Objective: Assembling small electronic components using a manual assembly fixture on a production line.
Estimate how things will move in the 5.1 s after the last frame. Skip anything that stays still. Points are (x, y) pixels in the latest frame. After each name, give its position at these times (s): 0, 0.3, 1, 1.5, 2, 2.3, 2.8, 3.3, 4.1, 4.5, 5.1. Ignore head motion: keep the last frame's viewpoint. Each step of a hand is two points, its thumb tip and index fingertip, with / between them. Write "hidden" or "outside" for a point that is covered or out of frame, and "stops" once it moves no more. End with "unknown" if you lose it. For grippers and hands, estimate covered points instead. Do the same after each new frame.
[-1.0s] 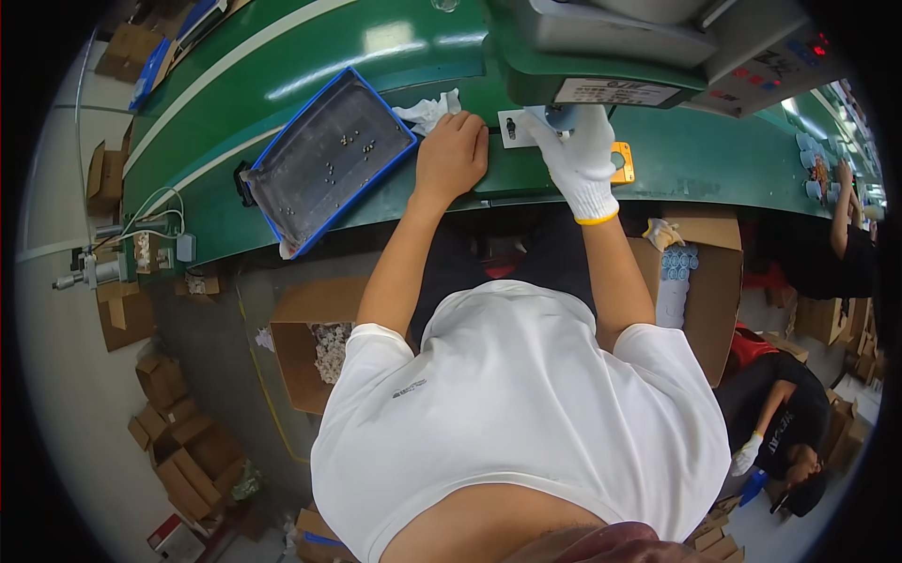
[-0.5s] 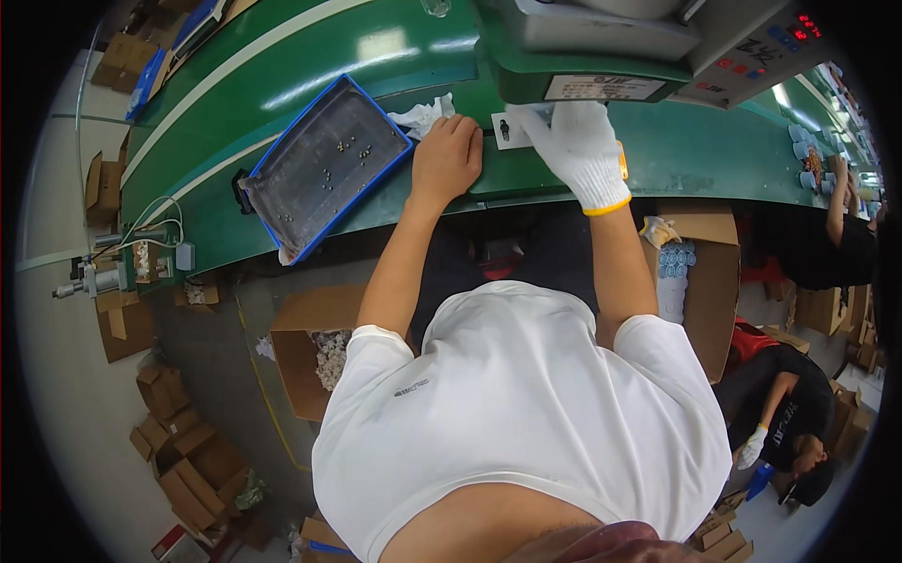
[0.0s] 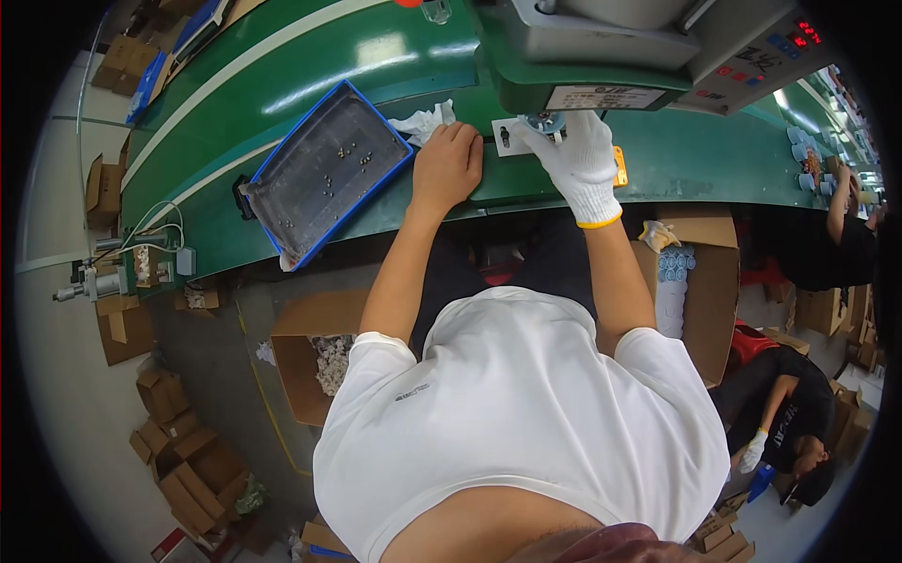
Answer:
light blue plastic housing: (547, 124) (549, 123) (551, 123) (541, 124) (545, 124) (542, 125) (531, 132) stops
right hand: (518, 128)/(549, 109) (515, 127)/(549, 112) (513, 130)/(547, 108) (507, 132)/(539, 113) (511, 128)/(543, 108) (513, 126)/(544, 106) (623, 174)/(624, 162) (606, 156)/(606, 154) (605, 168)/(612, 156) stops

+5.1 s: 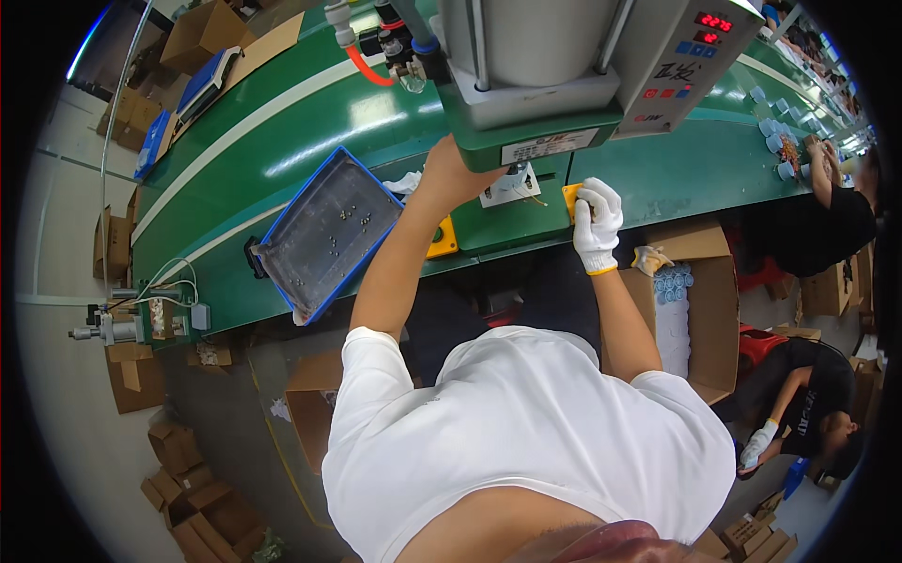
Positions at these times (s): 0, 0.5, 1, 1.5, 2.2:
left hand: (506, 163)/(504, 136) (443, 204)/(437, 193) (447, 238)/(437, 240) (448, 205)/(440, 192) (436, 206)/(434, 206)

